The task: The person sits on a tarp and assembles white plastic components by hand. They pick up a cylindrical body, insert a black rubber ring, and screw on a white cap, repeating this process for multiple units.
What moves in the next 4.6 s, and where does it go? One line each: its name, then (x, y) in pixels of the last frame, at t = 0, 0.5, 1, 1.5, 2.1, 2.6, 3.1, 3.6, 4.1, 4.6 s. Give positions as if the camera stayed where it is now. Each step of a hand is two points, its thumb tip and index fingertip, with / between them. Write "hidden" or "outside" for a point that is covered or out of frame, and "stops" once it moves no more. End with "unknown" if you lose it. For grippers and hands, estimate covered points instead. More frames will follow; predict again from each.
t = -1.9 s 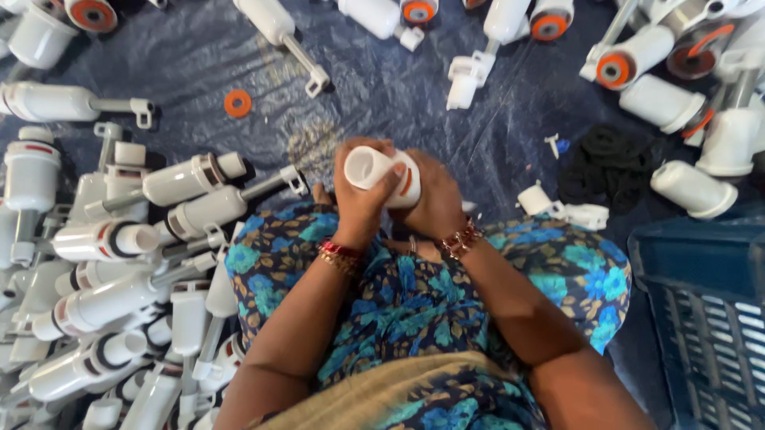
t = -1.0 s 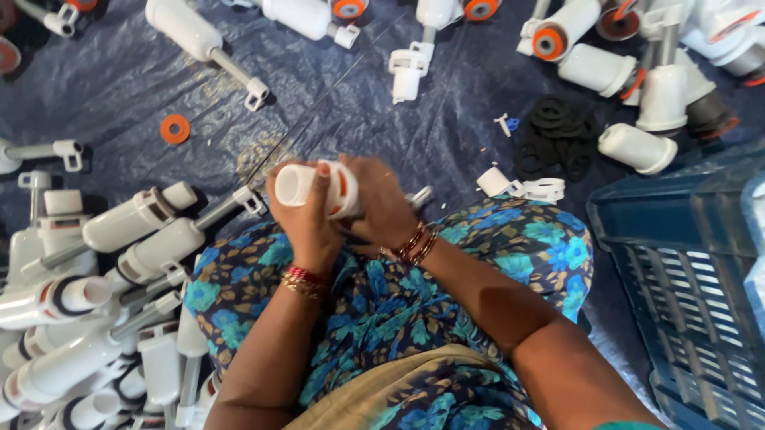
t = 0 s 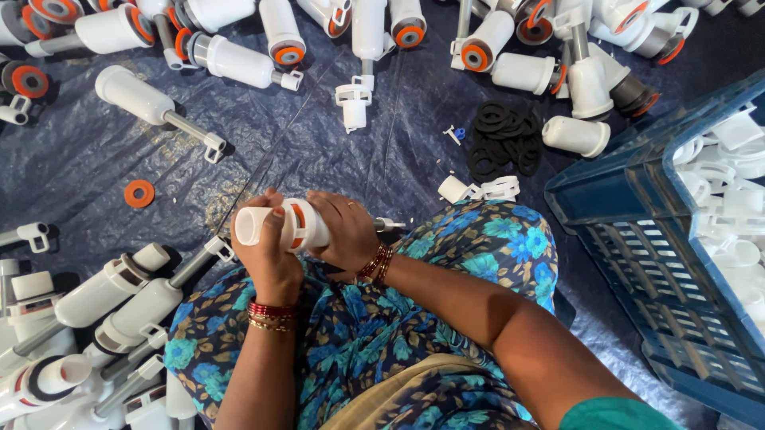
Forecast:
white capped valve assembly: (293, 226) (297, 234) (306, 243) (318, 227) (355, 207) (358, 192) (365, 197) (360, 194) (332, 208) (77, 261)
black rubber ring: hidden hidden hidden hidden hidden (430, 143) (341, 190) (355, 213) (336, 196) (49, 266)
left hand: (272, 213)/(261, 204) (282, 232)/(268, 219) (298, 244)/(283, 228) (332, 223)/(309, 209) (368, 219)/(348, 183) (365, 214)/(343, 173) (339, 203)/(348, 179) (336, 210)/(340, 174) (366, 227)/(324, 183) (151, 231)/(83, 247)
right hand: (301, 246)/(310, 197) (292, 258)/(310, 209) (318, 281)/(294, 212) (383, 206)/(372, 157) (487, 127)/(494, 119) (439, 143)/(438, 122) (370, 186)/(360, 178) (363, 207)/(350, 172) (369, 216)/(351, 177) (402, 142)/(411, 123)

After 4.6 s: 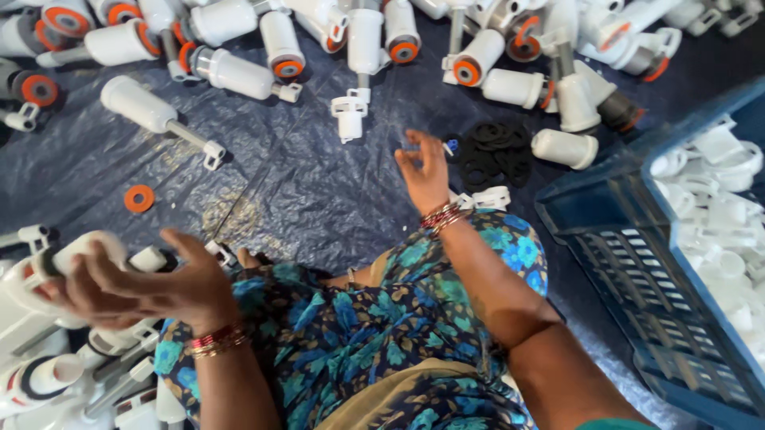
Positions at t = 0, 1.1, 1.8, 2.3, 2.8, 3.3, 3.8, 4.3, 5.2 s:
white capped valve assembly: (74, 265) outside stops
white cylindrical valve body with orange seal: (365, 39) (367, 62) (347, 208) (355, 203) (346, 211) (315, 201) (320, 198) (310, 194) (324, 195)
white slotted cap: (349, 117) (349, 117) (349, 117) (349, 117) (349, 117) (349, 117) (346, 118) (404, 148) (370, 220)
left hand: (149, 234)/(82, 248) (323, 204)/(307, 186) (325, 213)/(310, 187) (324, 209)/(312, 192) (307, 213)/(305, 200) (306, 203)/(305, 205) (350, 219)/(353, 200) (329, 199)/(331, 186) (353, 211)/(355, 194)
right hand: (396, 153)/(406, 135) (426, 103)/(426, 102) (422, 171)/(415, 167) (421, 168)/(413, 163) (415, 178)/(418, 168) (436, 131)/(441, 122) (345, 124)/(347, 87) (425, 157)/(407, 139) (384, 208)/(376, 195)

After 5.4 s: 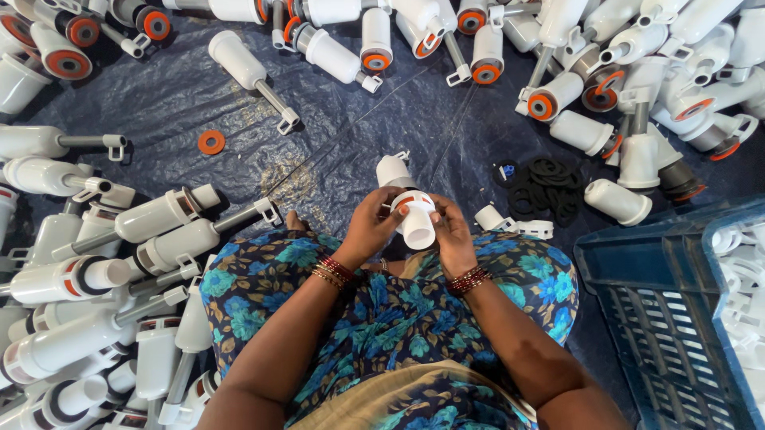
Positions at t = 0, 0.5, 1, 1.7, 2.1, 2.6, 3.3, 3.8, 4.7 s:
white slotted cap: (416, 221) (410, 230) (410, 241) (415, 237) (414, 240) (411, 242) (412, 235) (414, 233) (407, 232)
left hand: (404, 209)/(401, 195) (405, 214)/(404, 198) (407, 225)/(409, 208) (412, 223)/(412, 204) (410, 223)/(411, 208) (406, 225)/(411, 207) (406, 219)/(408, 205) (405, 222)/(406, 207) (400, 220)/(401, 205)
right hand: (432, 213)/(427, 199) (421, 217)/(422, 206) (416, 227)/(420, 215) (423, 220)/(422, 208) (422, 223)/(422, 211) (414, 227)/(419, 213) (420, 216)/(418, 207) (424, 217)/(416, 205) (417, 220)/(416, 208)

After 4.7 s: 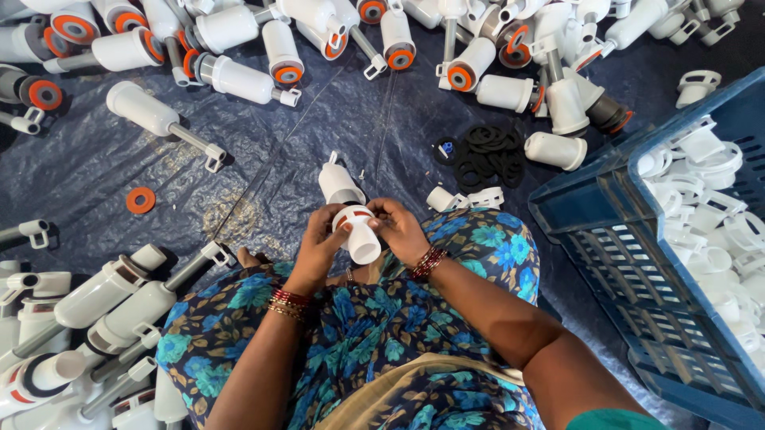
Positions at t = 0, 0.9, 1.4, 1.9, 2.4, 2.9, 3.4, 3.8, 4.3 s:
white cylindrical valve body with orange seal: (339, 186) (341, 189) (339, 185) (339, 186) (350, 195) (355, 193) (354, 185) (349, 179) (346, 179)
white slotted cap: (359, 235) (356, 241) (358, 237) (364, 242) (380, 255) (382, 250) (379, 238) (368, 221) (363, 221)
left hand: (349, 225)/(348, 209) (352, 232)/(349, 213) (351, 225)/(343, 210) (349, 231)/(350, 212) (374, 241)/(369, 225) (370, 238)/(365, 226) (393, 276)/(368, 210) (387, 241)/(346, 197) (382, 237)/(348, 195)
right hand: (368, 220)/(365, 207) (365, 230)/(364, 212) (361, 224)/(360, 206) (363, 228)/(363, 207) (378, 242)/(378, 222) (383, 237)/(384, 219) (388, 227)/(384, 209) (385, 220)/(379, 204) (379, 231)/(369, 196)

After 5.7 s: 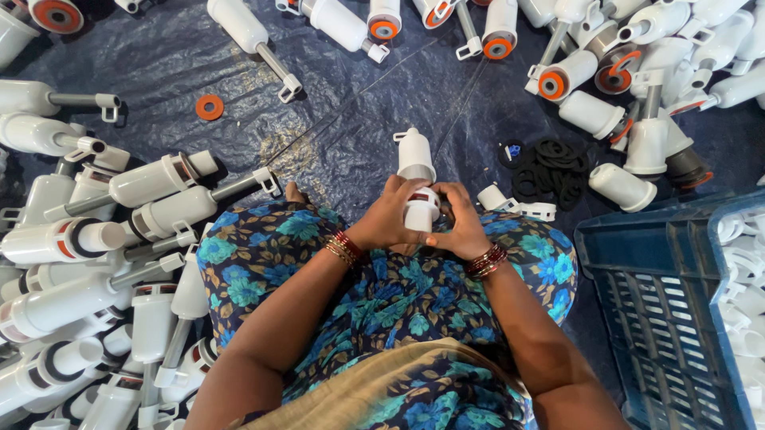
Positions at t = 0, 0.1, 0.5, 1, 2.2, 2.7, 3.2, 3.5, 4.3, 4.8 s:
white cylindrical valve body with orange seal: (415, 159) (414, 158) (428, 176) (417, 155) (390, 177) (375, 225) (377, 198) (376, 200) (379, 218) (382, 199)
white slotted cap: (421, 210) (419, 208) (382, 170) (360, 140) (355, 147) (334, 181) (342, 171) (344, 168) (349, 180) (351, 165)
left hand: (432, 247)/(424, 180) (430, 245)/(421, 182) (346, 149)/(386, 148) (337, 131)/(370, 126) (368, 153)/(356, 127) (336, 199)/(351, 178) (353, 168)/(348, 153) (348, 177)/(349, 144) (358, 190)/(362, 165) (363, 173)/(362, 144)
right hand: (423, 239)/(433, 188) (421, 236)/(431, 185) (420, 226)/(453, 162) (422, 185)/(424, 137) (387, 208)/(388, 150) (379, 257)/(355, 201) (356, 226)/(367, 175) (357, 236)/(355, 181) (362, 238)/(359, 175) (364, 225)/(368, 172)

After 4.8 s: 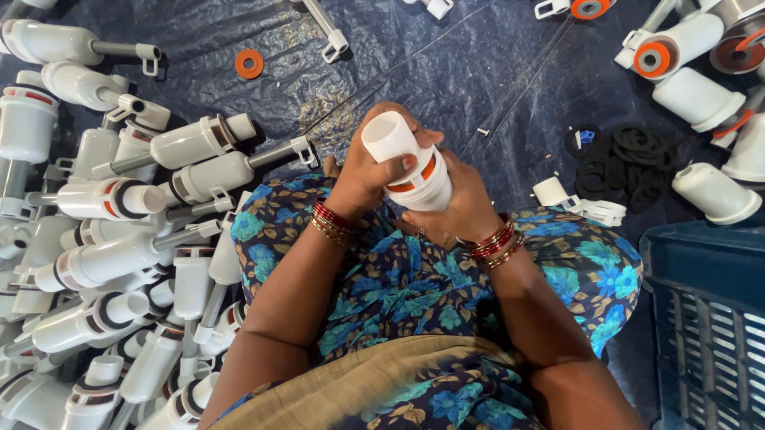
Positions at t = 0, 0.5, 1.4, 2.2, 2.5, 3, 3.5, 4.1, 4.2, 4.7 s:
white cylindrical valve body with orange seal: (427, 188) (434, 187) (424, 167) (421, 164) (417, 198) (430, 159) (415, 206) (421, 177) (424, 189) (422, 175)
white slotted cap: (397, 149) (402, 151) (389, 151) (389, 151) (397, 167) (398, 148) (397, 177) (394, 160) (398, 170) (400, 168)
left hand: (410, 161)/(411, 125) (416, 163)/(412, 126) (407, 149)/(387, 125) (410, 148)/(392, 126) (417, 186)/(416, 150) (416, 148)/(398, 121) (415, 203)/(420, 175) (417, 162)/(406, 141) (419, 179)/(413, 154) (424, 166)/(405, 143)
right hand: (404, 214)/(414, 153) (409, 212)/(419, 152) (402, 191)/(421, 135) (397, 193)/(414, 138) (395, 226)/(401, 164) (402, 175)/(435, 134) (399, 231)/(403, 154) (389, 196)/(414, 142) (396, 213)/(411, 143) (390, 188)/(413, 145)

